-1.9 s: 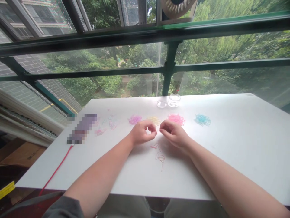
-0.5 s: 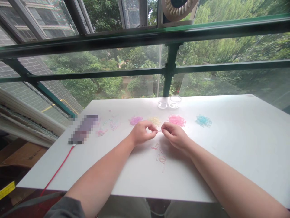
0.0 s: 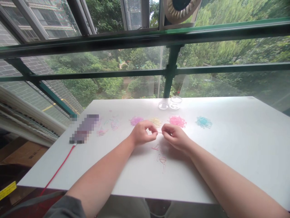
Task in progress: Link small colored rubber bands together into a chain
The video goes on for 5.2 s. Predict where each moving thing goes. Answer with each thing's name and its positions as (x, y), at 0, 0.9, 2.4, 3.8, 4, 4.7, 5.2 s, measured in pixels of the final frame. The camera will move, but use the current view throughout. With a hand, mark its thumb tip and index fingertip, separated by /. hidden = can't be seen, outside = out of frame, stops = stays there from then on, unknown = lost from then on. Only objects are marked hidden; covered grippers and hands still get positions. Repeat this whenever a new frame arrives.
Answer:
left hand: (156, 134)/(156, 135) (154, 127)/(152, 129) (159, 135)/(159, 136) (158, 133)/(157, 133) (154, 127)/(153, 128) (157, 130)/(156, 131) (156, 128)/(155, 129)
right hand: (165, 134)/(165, 135) (163, 141)/(163, 143) (165, 132)/(165, 133) (165, 131)/(165, 134) (164, 136)/(164, 139) (163, 135)/(164, 139) (164, 134)/(165, 137)

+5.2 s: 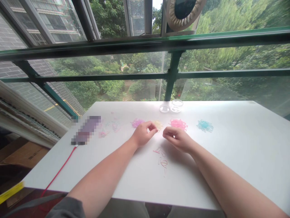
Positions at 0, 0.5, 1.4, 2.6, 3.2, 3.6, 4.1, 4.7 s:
small linked rubber bands: (160, 133) (163, 131) (160, 137) (157, 132) (157, 134) (160, 141) stops
left hand: (157, 130)/(157, 131) (160, 134)/(159, 134) (159, 138)/(158, 139) (157, 134)/(155, 137) (157, 136)/(156, 139) (157, 144)/(159, 145) (157, 143)/(158, 144) (159, 141)/(159, 142)
right hand: (166, 137)/(166, 140) (168, 131)/(167, 131) (181, 124)/(178, 122) (166, 149)/(160, 148) (168, 146)/(165, 148) (167, 144)/(166, 144) (166, 143)/(165, 144) (166, 141)/(167, 143)

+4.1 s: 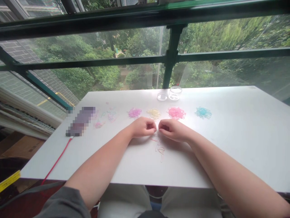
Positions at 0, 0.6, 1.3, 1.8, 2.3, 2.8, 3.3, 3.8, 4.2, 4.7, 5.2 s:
small linked rubber bands: (157, 129) (158, 128) (159, 125) (158, 124) (158, 124) (158, 125) (159, 124) (159, 123) (159, 124) (160, 125) (160, 126)
left hand: (154, 131)/(155, 133) (156, 130)/(156, 130) (156, 126)/(155, 127) (156, 125)/(156, 125) (157, 125)/(155, 124) (158, 125)/(156, 125) (158, 124)/(156, 125) (158, 124)/(156, 124) (159, 125)/(157, 124) (158, 127)/(158, 127) (159, 130)/(158, 131)
right hand: (163, 131)/(162, 133) (163, 129)/(163, 131) (163, 126)/(165, 127) (162, 127)/(162, 127) (162, 126)/(162, 127) (163, 129)/(163, 129) (162, 126)/(162, 127) (163, 125)/(162, 127) unknown

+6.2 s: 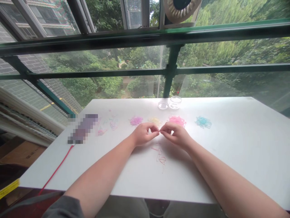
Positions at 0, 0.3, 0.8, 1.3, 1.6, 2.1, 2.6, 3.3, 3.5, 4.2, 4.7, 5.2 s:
small linked rubber bands: (160, 132) (160, 132) (160, 133) (160, 133) (160, 134) (160, 132) (157, 128) (160, 131) (160, 130) (157, 129) (160, 128) (152, 127)
left hand: (159, 133)/(158, 134) (159, 133)/(159, 133) (157, 131)/(157, 138) (158, 134)/(157, 135) (159, 135)/(158, 136) (157, 134)/(157, 134) (153, 125)/(152, 125) (158, 131)/(157, 130) (158, 131)/(157, 130) (152, 126)/(152, 127) (155, 130)/(155, 130) (151, 128)/(151, 128)
right hand: (163, 133)/(162, 135) (163, 133)/(162, 134) (163, 134)/(163, 135) (164, 133)/(164, 134) (164, 133)/(166, 134) (164, 133)/(166, 134) (164, 132)/(166, 133) (162, 132)/(165, 133) (163, 132)/(165, 133) (163, 134)/(163, 136) (165, 127)/(164, 129) (162, 125)/(159, 122)

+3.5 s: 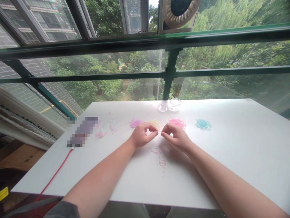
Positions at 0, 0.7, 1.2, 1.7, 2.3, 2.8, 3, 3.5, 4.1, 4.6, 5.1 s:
small linked rubber bands: (159, 133) (157, 132) (159, 131) (152, 130) (158, 146) (159, 138) (158, 136) (158, 140) (157, 144) (163, 136) (164, 135)
left hand: (157, 134)/(157, 132) (152, 129)/(152, 130) (155, 133)/(155, 133) (151, 131)/(151, 131) (158, 148)/(158, 145) (157, 138)/(155, 141) (157, 137)/(156, 140) (156, 141)/(155, 142) (155, 139)/(152, 141) (165, 172)/(162, 153) (164, 169)/(163, 151)
right hand: (163, 135)/(165, 135) (163, 137)/(163, 139) (165, 130)/(164, 131) (162, 128)/(159, 125) (166, 136)/(165, 138) (167, 140)/(163, 140) (163, 140)/(160, 140) (165, 144)/(161, 144) (162, 147)/(159, 149) (167, 138)/(166, 138) (167, 136)/(165, 137)

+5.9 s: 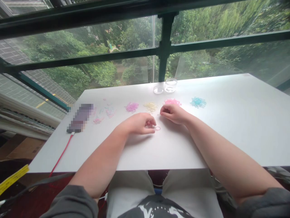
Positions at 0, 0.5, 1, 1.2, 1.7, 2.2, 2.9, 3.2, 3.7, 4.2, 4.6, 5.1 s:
left hand: (154, 133)/(155, 127) (155, 139)/(159, 129) (159, 126)/(160, 125) (149, 110)/(151, 111) (155, 117)/(154, 116) (154, 116)/(153, 117) (154, 116)/(152, 118) (155, 117)/(151, 118) (154, 115)/(152, 116) (156, 119)/(153, 121) (155, 121)/(153, 123) (153, 116)/(151, 118)
right hand: (163, 115)/(162, 116) (162, 115)/(162, 116) (162, 114)/(162, 115) (162, 114)/(162, 115) (160, 115)/(160, 116) (157, 117)/(157, 117) (158, 116)/(158, 117) (157, 116)/(158, 116) (157, 115)/(159, 116) (158, 113)/(160, 114) (158, 112)/(160, 112) (157, 114)/(159, 115)

